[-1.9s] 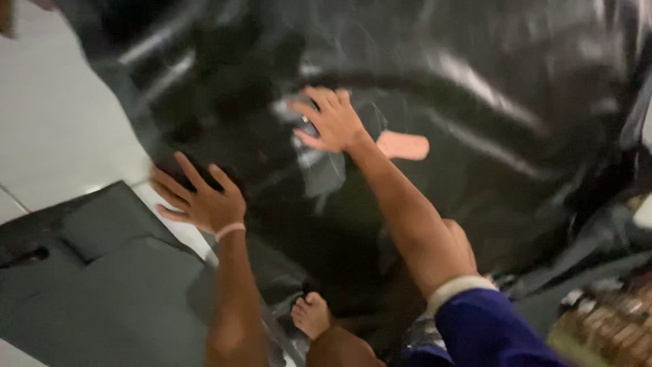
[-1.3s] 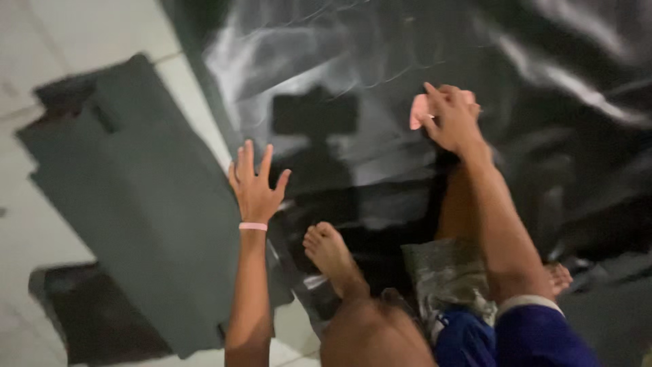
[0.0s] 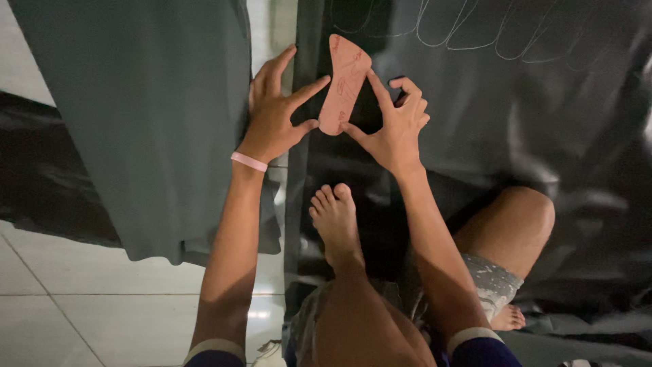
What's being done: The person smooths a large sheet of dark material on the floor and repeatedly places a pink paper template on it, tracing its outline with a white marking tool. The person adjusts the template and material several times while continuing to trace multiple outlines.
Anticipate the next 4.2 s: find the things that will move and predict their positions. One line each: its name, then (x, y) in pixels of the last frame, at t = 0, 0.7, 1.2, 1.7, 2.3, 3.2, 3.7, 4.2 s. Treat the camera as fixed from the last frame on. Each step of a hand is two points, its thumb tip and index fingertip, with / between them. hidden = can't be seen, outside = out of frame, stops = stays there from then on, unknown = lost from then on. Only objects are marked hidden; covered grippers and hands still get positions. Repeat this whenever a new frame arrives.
dark marking pen: hidden hidden hidden (409, 61) hidden hidden (393, 27) (347, 131)
left hand: (319, 125)/(328, 82) (319, 126)/(332, 80) (319, 127)/(332, 80) (349, 104)/(352, 70) (378, 125)/(366, 111) (340, 122)/(358, 98) (347, 113)/(349, 95) (338, 102)/(345, 88)
right hand: (345, 129)/(371, 76) (344, 127)/(368, 74) (344, 128)/(368, 75) (397, 73)/(412, 50) (340, 129)/(334, 124) (350, 65)/(356, 65) (381, 54)/(365, 38) (357, 146)/(345, 132)

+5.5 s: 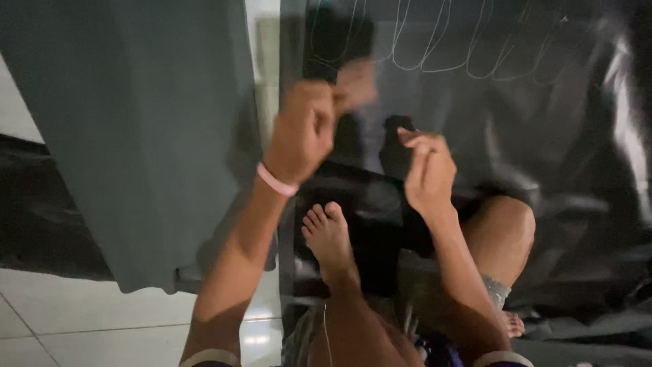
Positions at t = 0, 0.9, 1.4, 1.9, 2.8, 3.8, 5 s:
pink paper template: (354, 86) (360, 114) (360, 115) (360, 113) (362, 110) (362, 119) (395, 116)
dark marking pen: hidden hidden hidden hidden (388, 105) (385, 145) hidden
left hand: (328, 110)/(327, 109) (336, 141)/(347, 111) (338, 147)/(349, 112) (356, 144)/(366, 125) (371, 129)/(372, 117) (364, 108)/(364, 101) (373, 140)/(381, 115)
right hand: (417, 139)/(410, 141) (352, 158)/(374, 114) (352, 159)/(374, 116) (358, 158)/(342, 152) (409, 126)/(398, 109) (410, 167)/(402, 162) (388, 158)/(412, 119)

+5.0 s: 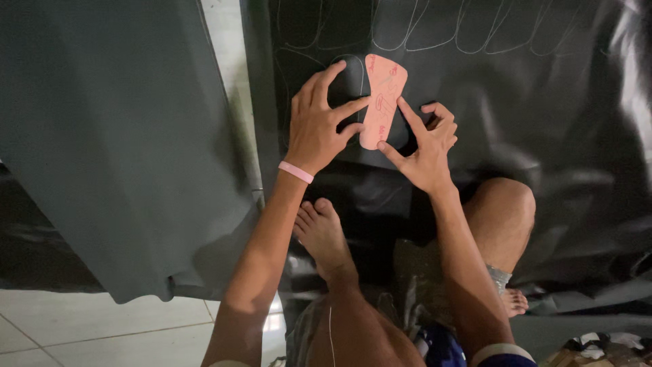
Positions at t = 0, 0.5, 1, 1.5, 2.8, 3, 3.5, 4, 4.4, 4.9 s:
pink paper template: (382, 102) (382, 101) (381, 98) (379, 101) (385, 103) (390, 105) (424, 104) (416, 105) stops
dark marking pen: hidden hidden hidden hidden (394, 146) (405, 126) hidden hidden hidden hidden
left hand: (360, 130)/(366, 102) (363, 128)/(367, 102) (377, 133)/(390, 114) (370, 133)/(377, 119) (376, 107)/(382, 91) (380, 88)/(388, 63) (410, 143)/(407, 132) (395, 131)/(404, 105) (395, 134)/(405, 105) (395, 134)/(421, 111)
right hand: (377, 148)/(401, 103) (379, 149)/(401, 105) (395, 142)/(384, 136) (395, 108)/(388, 99) (407, 163)/(395, 156) (436, 151)/(427, 146) (412, 149)/(441, 104) (408, 147)/(435, 103) (409, 146)/(435, 104) (468, 106)/(455, 99)

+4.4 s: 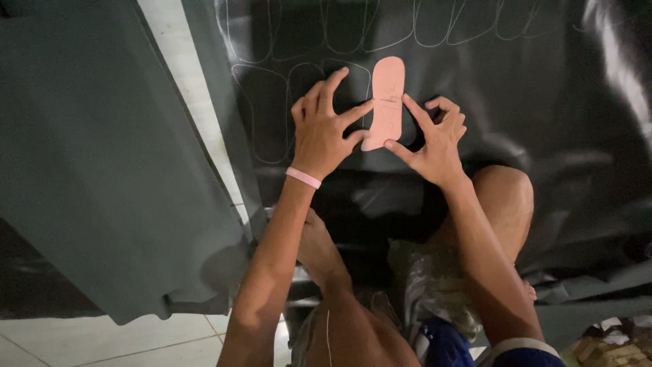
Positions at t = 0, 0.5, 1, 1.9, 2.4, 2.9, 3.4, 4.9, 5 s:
pink paper template: (386, 104) (385, 101) (388, 101) (388, 102) (391, 115) (430, 103) (427, 97) (419, 89) (419, 88)
left hand: (367, 136)/(372, 106) (369, 136)/(392, 111) (375, 137)/(384, 127) (381, 109)/(387, 95) (389, 88)/(392, 72) (428, 158)/(425, 142) (407, 122)/(408, 95) (413, 133)/(428, 102) (415, 133)/(428, 107)
right hand: (384, 147)/(405, 101) (433, 102)/(419, 96) (397, 130)/(392, 127) (395, 175)/(384, 163) (467, 158)/(456, 153) (634, 152)/(617, 159) (424, 139)/(450, 92) (442, 141)/(425, 138) (439, 141)/(421, 139)

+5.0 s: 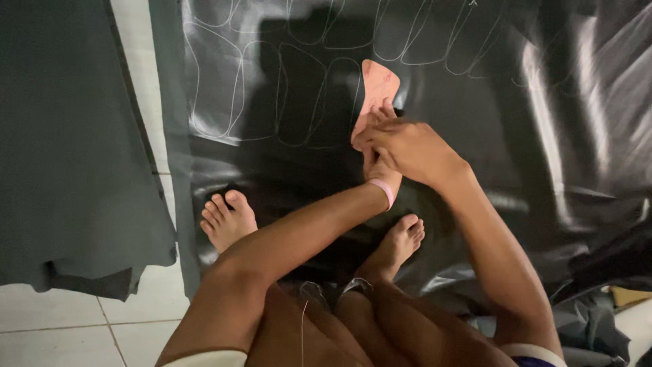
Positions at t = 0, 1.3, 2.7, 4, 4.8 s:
pink paper template: (375, 102) (381, 109) (409, 112) (403, 111) (411, 109)
left hand: (364, 143)/(380, 123) (371, 117)/(377, 100) (383, 138)/(395, 110) (388, 152)/(399, 142) (408, 127)/(411, 117)
right hand: (376, 147)/(361, 141) (393, 180)/(379, 166) (392, 151)/(425, 111) (406, 158)/(393, 147) (437, 169)/(430, 158)

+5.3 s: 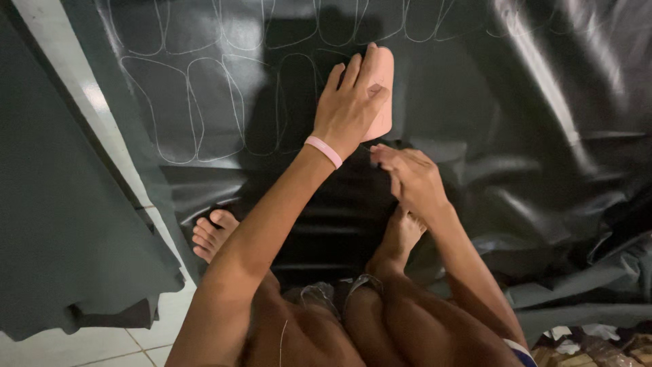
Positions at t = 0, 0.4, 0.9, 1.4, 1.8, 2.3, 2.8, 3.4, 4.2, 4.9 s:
pink paper template: (379, 95) (379, 99) (430, 101) (420, 103) (413, 92) (414, 85) (413, 85) (412, 86) (402, 82) (408, 77)
dark marking pen: (371, 146) (410, 114) hidden hidden hidden hidden hidden hidden hidden hidden
left hand: (370, 98)/(369, 93) (371, 86)/(376, 61) (395, 176)/(417, 140) (300, 155)/(316, 148) (395, 102)/(392, 89) (396, 112)/(399, 82) (402, 119)/(403, 87) (394, 124)/(398, 89) (400, 120)/(410, 97) (417, 96)/(418, 76)
right hand: (391, 169)/(382, 160) (435, 135)/(427, 132) (416, 146)/(452, 102) (421, 145)/(439, 95) (421, 130)/(438, 83) (413, 128)/(436, 77) (411, 128)/(432, 78) (413, 131)/(436, 79) (434, 99)/(430, 102) (468, 93)/(459, 82)

